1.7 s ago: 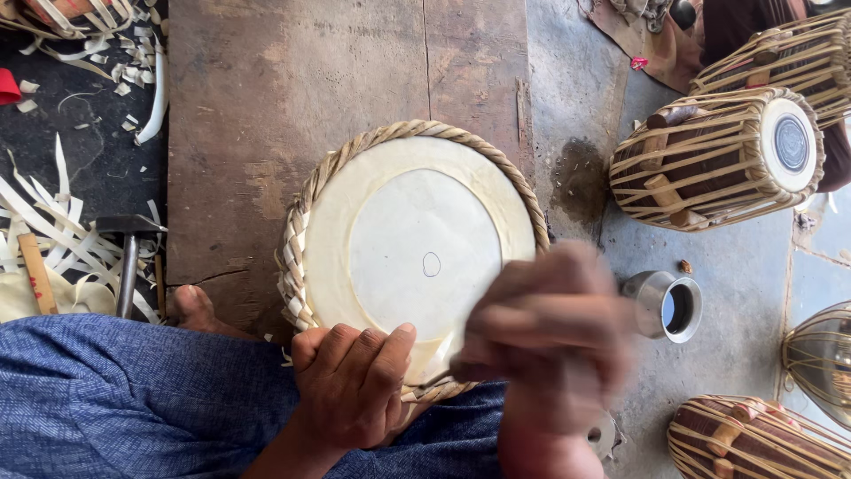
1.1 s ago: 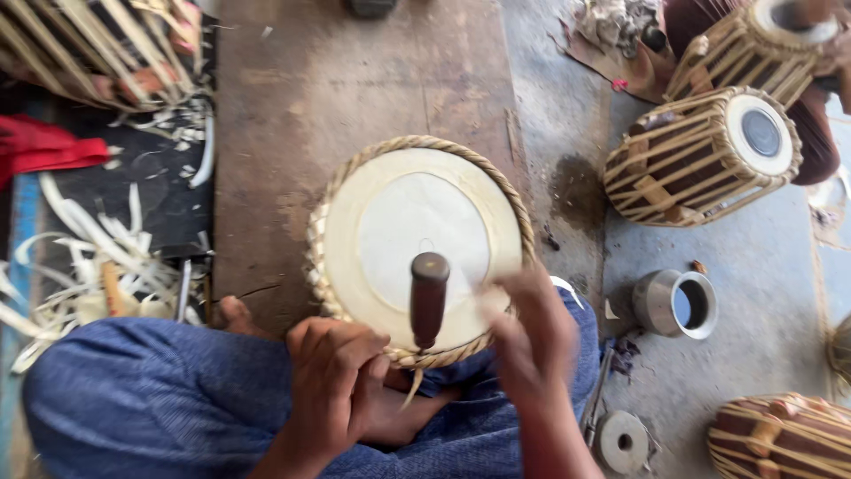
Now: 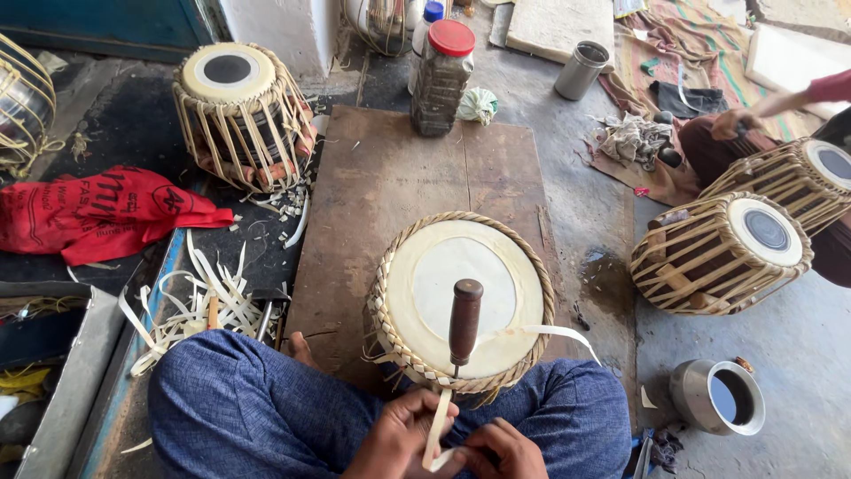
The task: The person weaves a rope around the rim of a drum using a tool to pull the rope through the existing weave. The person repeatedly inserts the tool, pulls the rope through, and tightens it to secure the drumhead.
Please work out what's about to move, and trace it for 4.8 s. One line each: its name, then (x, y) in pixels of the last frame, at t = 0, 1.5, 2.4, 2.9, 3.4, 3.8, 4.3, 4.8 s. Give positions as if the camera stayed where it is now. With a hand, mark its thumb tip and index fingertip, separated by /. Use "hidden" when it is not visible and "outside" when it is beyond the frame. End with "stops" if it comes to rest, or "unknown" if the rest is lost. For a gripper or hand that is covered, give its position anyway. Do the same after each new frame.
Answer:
awl with dark wooden handle: (464, 327) (466, 326) (488, 337) (642, 295) (508, 473) (478, 473) stops
pale rawhide strip: (437, 426) (426, 434) (430, 431) (482, 358) (496, 341) (492, 375) (530, 433) (559, 329)
left hand: (450, 425)/(455, 418) (430, 414)/(431, 407) (435, 411)/(414, 401) (450, 388)/(451, 383) (457, 396)/(462, 380) (459, 399)/(461, 378) (471, 402)/(461, 390) (476, 404)/(474, 391)
right hand: (463, 458)/(474, 447) (444, 285)/(446, 285) (480, 304)/(479, 302) (670, 269)/(619, 242) (455, 473)/(450, 442) (473, 390)/(476, 379) (478, 379)/(480, 371) (596, 349)/(577, 370)

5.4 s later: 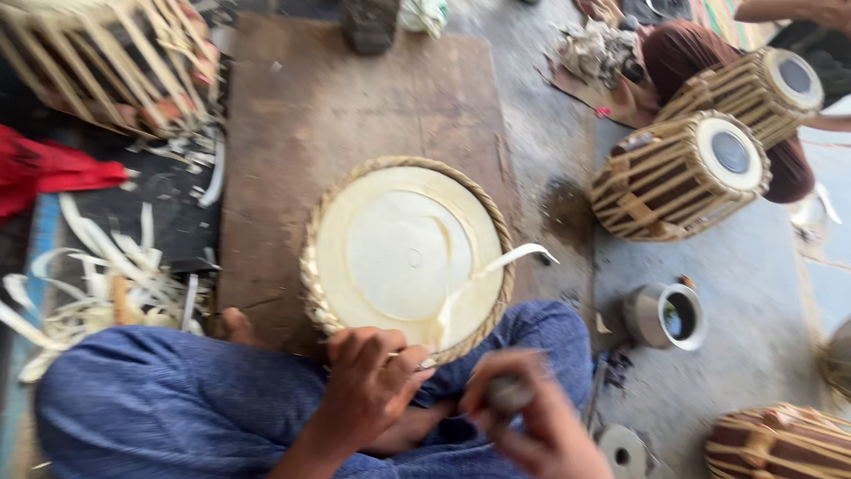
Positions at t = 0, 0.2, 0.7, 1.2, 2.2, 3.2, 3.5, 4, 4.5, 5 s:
metal drum with cream head and braided rim: (408, 258) (411, 255) (407, 239) (397, 238) (441, 276) (441, 276) (441, 276) (424, 278) stops
awl with dark wooden handle: (503, 403) (584, 362) (533, 313) (541, 385) (465, 432) (518, 464) (499, 452) (472, 436) (459, 431) (462, 447)
pale rawhide strip: (503, 261) (503, 261) (503, 261) (503, 261) (503, 261) (480, 391) (442, 373) (412, 283) (420, 291) (447, 316)
left hand: (428, 375)/(426, 354) (432, 380)/(426, 360) (445, 394)/(429, 356) (439, 386)/(430, 357) (418, 323)/(417, 300) (436, 334)/(438, 326) (467, 436)/(462, 422) (408, 345)/(389, 344) (412, 348)/(395, 351) (430, 355)/(416, 355)
right hand: (495, 436)/(489, 388) (628, 359)/(655, 316) (571, 326)/(596, 296) (559, 417)/(543, 375) (487, 441)/(461, 404) (507, 456)/(497, 456) (474, 441)/(479, 429) (460, 458)/(473, 395) (447, 445)/(438, 409) (464, 451)/(431, 412)

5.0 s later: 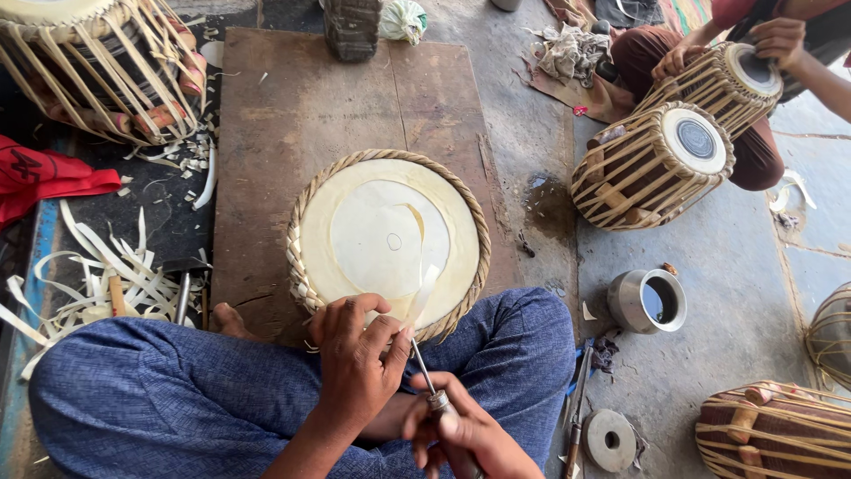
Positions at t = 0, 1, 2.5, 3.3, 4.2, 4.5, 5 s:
metal drum with cream head and braided rim: (388, 247) (392, 249) (398, 246) (395, 246) (373, 237) stops
awl with dark wooden handle: (445, 419) (402, 409) (402, 409) (543, 371) (402, 245) (505, 367) (476, 433)
pale rawhide strip: (423, 290) (414, 308) (414, 372) stops
left hand: (410, 330)/(397, 332) (404, 343)/(395, 333) (398, 360)/(394, 345) (406, 363)/(402, 346) (410, 354)/(396, 335) (412, 358)/(398, 336) (414, 362)/(398, 338)
right hand: (446, 421)/(416, 389) (418, 366)/(424, 354) (429, 386)/(427, 413) (536, 406)/(537, 361) (398, 256)/(415, 210) (545, 407)/(513, 356) (476, 467)/(482, 412)

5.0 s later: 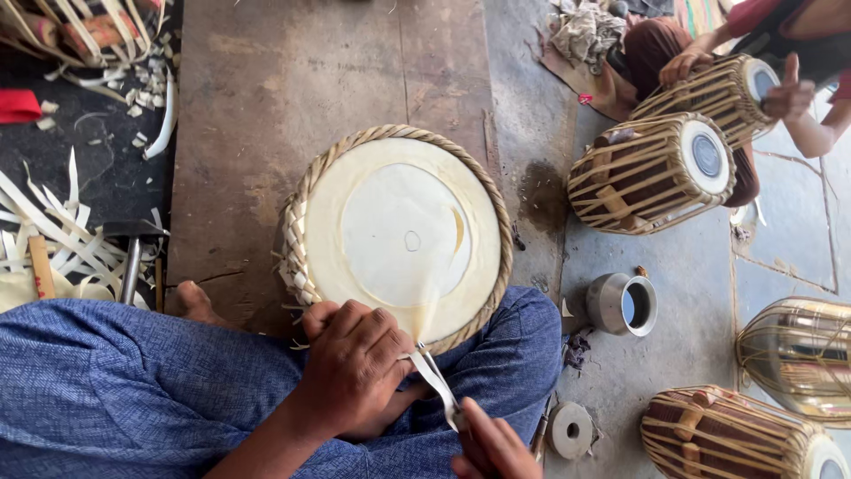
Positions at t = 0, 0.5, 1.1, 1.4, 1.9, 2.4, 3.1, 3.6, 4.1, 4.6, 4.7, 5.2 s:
awl with dark wooden handle: (468, 436) (432, 427) (449, 472) (462, 475) (462, 475) (462, 475) (436, 444) (435, 444) (448, 461) (445, 452) (400, 436) (426, 436)
pale rawhide strip: (445, 266) (441, 313) (459, 422) (460, 395) (471, 393) (470, 389) (449, 353) (439, 337) (458, 341) (459, 379) (454, 394) (436, 368)
left hand: (422, 374)/(407, 347) (449, 321)/(436, 299) (444, 393)/(447, 364) (449, 426)/(430, 426) (442, 391)/(436, 393) (451, 412)/(430, 414) (418, 370)/(398, 378) (401, 350)/(385, 353) (417, 355)/(407, 350) (404, 362)/(400, 354) (402, 365)/(397, 358) (389, 366)/(393, 358)
right hand: (462, 466)/(473, 412) (446, 448)/(434, 391) (454, 445)/(448, 443) (472, 445)/(456, 416) (474, 412)/(456, 375) (462, 414)/(468, 352) (417, 459)/(429, 396) (419, 446)/(401, 405) (424, 451)/(396, 400) (438, 451)/(416, 445) (383, 439)/(368, 436) (405, 378)/(399, 400)

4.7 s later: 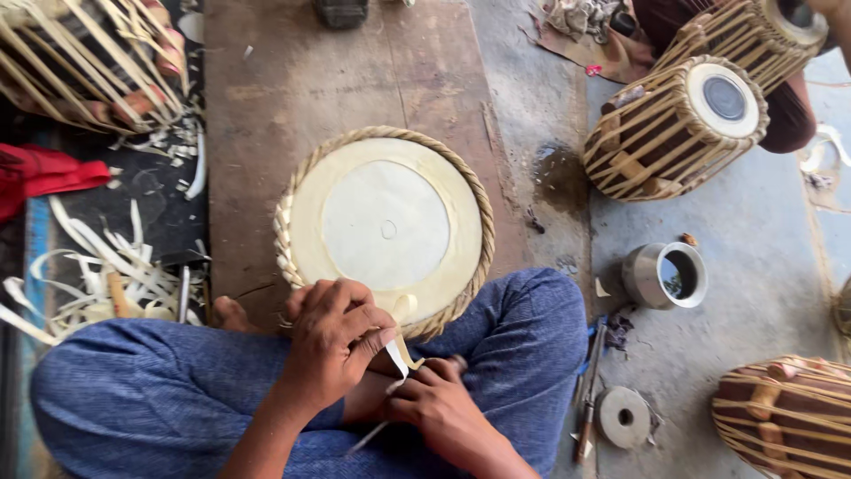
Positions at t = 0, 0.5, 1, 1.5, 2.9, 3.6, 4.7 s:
metal drum with cream head and braided rim: (386, 232) (387, 230) (389, 229) (394, 219) (371, 184) (365, 178) (375, 172)
awl with dark wooden handle: (403, 402) (400, 384) (400, 384) (400, 384) (451, 259) (456, 259) (435, 253)
pale rawhide strip: (403, 333) (405, 324) (410, 376) (431, 360) (397, 212) stops
left hand: (394, 333)/(391, 327) (383, 335)/(387, 328) (376, 347)/(382, 311) (380, 336)/(383, 311) (392, 149)/(360, 175) (396, 159)/(375, 171) (405, 177)/(388, 186)
right hand: (403, 415)/(388, 412) (410, 352)/(410, 374) (416, 374)/(410, 398) (474, 385)/(475, 429) (463, 298)/(465, 248) (473, 297)/(464, 246) (440, 288)/(454, 247)

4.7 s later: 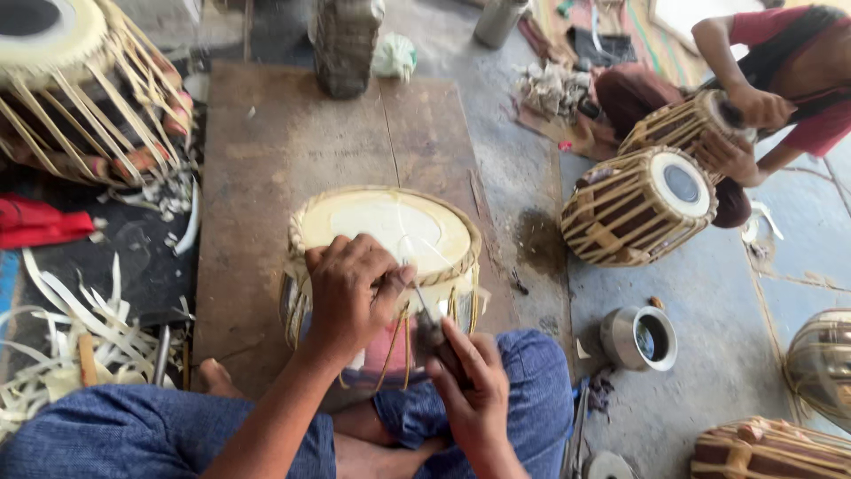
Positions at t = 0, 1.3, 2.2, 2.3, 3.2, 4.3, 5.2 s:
metal drum with cream head and braided rim: (386, 263) (408, 307) (399, 300) (398, 300) (403, 297) (401, 300) (404, 281)
awl with dark wooden handle: (436, 339) (434, 432) (434, 432) (434, 432) (434, 432) (434, 432) (459, 413)
pale rawhide strip: (410, 259) (445, 352) (417, 335) (415, 332) (420, 346) (426, 342) (441, 264)
left hand: (413, 268)/(395, 275) (444, 369)/(424, 355) (430, 367)/(417, 359) (430, 368)/(418, 360) (434, 371)/(420, 369) (441, 372)/(426, 364) (435, 294)/(431, 273)
right hand: (438, 374)/(451, 330) (457, 365)/(451, 340) (454, 363)/(448, 338) (451, 366)/(441, 346) (445, 369)/(443, 346) (447, 368)/(452, 360) (443, 432)/(450, 400)

